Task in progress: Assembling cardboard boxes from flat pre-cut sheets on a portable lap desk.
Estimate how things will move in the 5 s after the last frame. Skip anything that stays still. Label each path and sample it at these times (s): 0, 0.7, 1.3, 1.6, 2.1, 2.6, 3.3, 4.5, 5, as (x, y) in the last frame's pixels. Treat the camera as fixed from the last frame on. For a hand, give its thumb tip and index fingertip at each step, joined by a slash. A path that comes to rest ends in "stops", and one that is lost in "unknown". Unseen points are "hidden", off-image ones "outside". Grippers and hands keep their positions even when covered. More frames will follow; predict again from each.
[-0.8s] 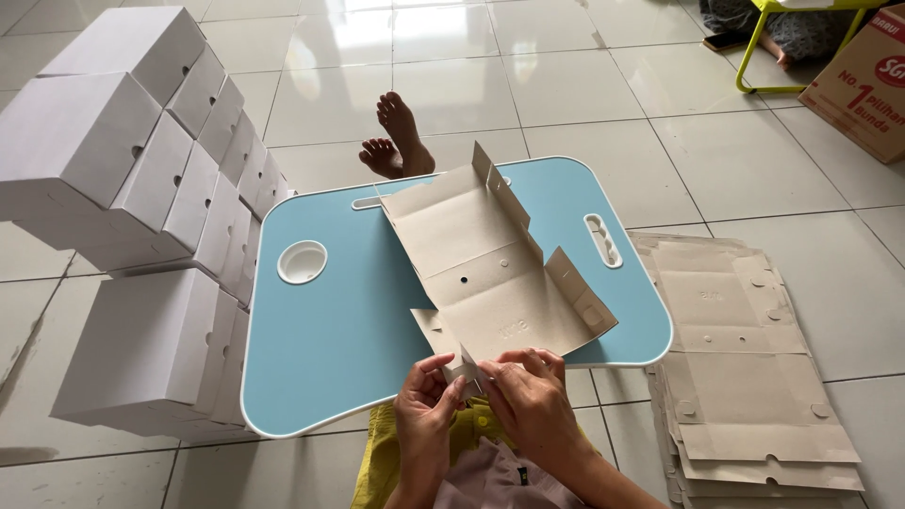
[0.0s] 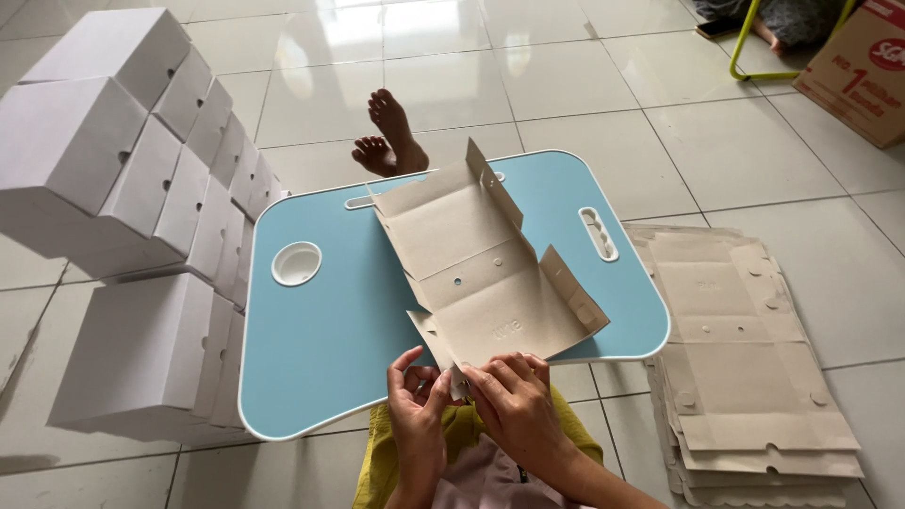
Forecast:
partly folded beige cardboard box: (484, 267) (462, 271) (457, 266) stops
left hand: (448, 376)/(424, 349) (410, 310)/(399, 289) (505, 243)/(505, 240) (501, 251)/(507, 247) (507, 270)/(505, 260) (519, 268)/(507, 261) (513, 272)/(510, 268) (512, 285)/(519, 268) (507, 288)/(516, 276)
right hand: (468, 387)/(464, 366) (560, 293)/(560, 288) (533, 269)/(529, 284) (536, 259)/(528, 274) (523, 264)/(522, 276) (520, 266)/(524, 283) (525, 268)/(523, 280) (532, 261)/(532, 265) (519, 267)/(523, 262)

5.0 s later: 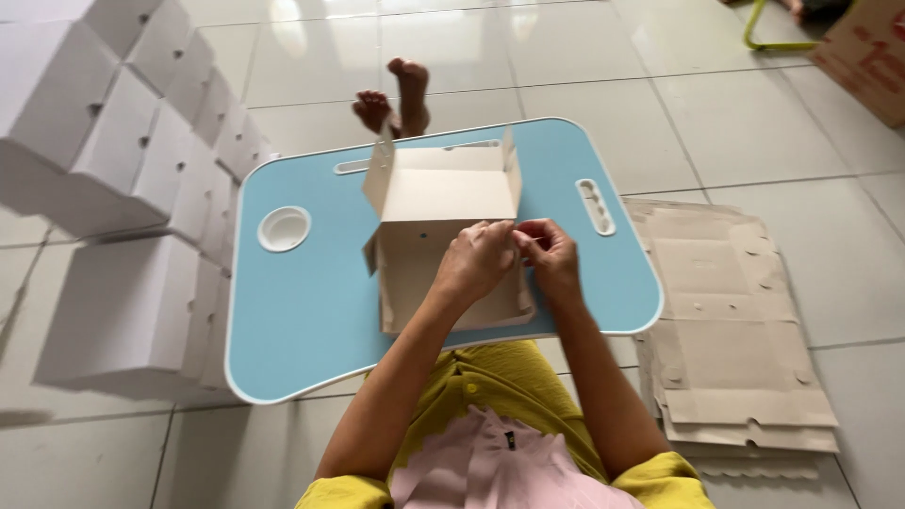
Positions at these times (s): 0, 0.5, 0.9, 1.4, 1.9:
partly folded beige cardboard box: (448, 229) (420, 233) (451, 221) (449, 219) (436, 226)
left hand: (500, 253)/(510, 241) (355, 264)/(345, 275) (376, 270)/(376, 258) (390, 285)/(396, 273) (392, 280)/(384, 267)
right hand: (512, 232)/(517, 227) (400, 235)/(385, 224) (368, 230)/(370, 236) (405, 255)/(412, 258) (418, 276)/(405, 252)

